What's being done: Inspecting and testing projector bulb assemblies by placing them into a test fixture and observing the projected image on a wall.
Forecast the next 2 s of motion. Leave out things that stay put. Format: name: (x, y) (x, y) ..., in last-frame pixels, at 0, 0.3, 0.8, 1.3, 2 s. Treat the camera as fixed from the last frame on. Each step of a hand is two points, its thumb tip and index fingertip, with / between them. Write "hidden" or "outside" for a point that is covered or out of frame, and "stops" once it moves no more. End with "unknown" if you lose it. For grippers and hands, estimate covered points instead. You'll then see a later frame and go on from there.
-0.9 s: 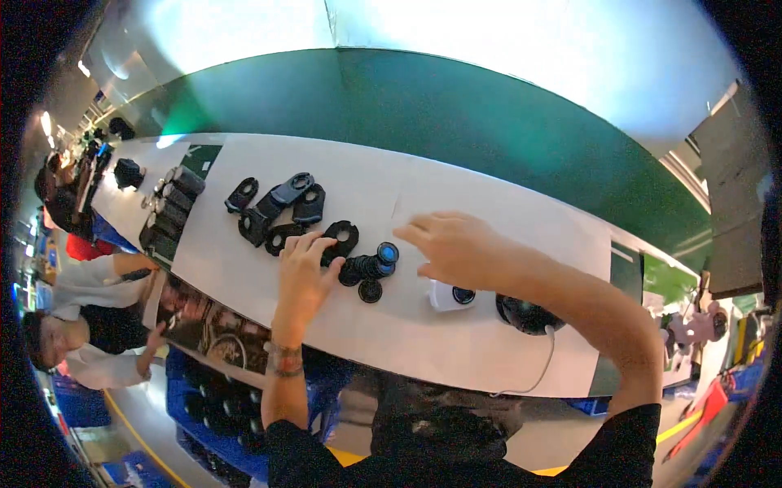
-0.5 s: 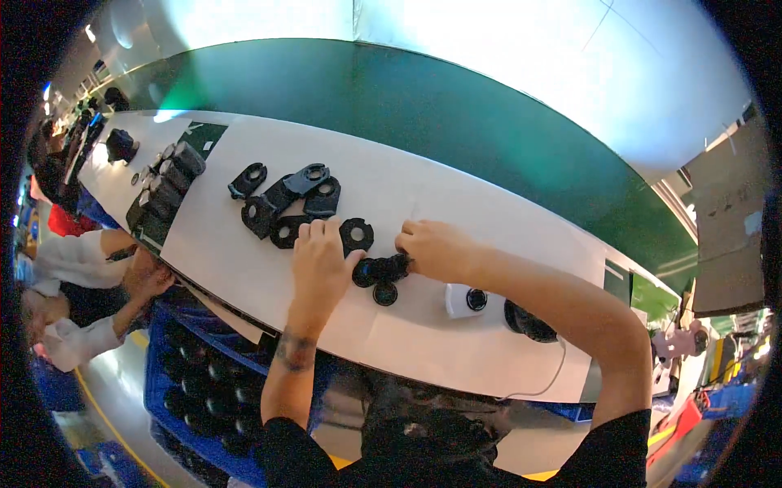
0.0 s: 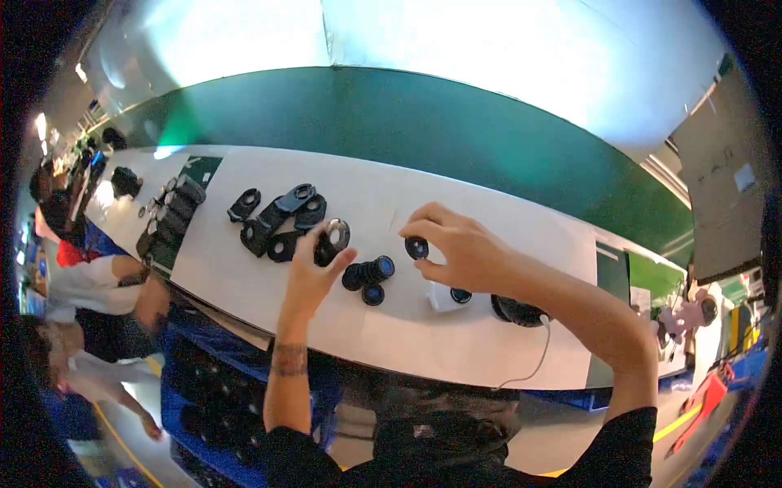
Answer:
black plastic bracket with round hole: (331, 242) (404, 324) (446, 355) (447, 354) (456, 352)
round black-rimmed lens: (417, 248) (467, 310) (472, 337) (468, 336) (527, 335)
left hand: (343, 251)/(323, 223) (369, 305)/(419, 298) (405, 332)/(455, 324) (416, 335)/(459, 326) (422, 336)/(478, 325)
right hand: (423, 262)/(404, 233) (463, 334)/(463, 281) (472, 362)/(472, 318) (471, 357)/(473, 322) (538, 354)/(514, 307)

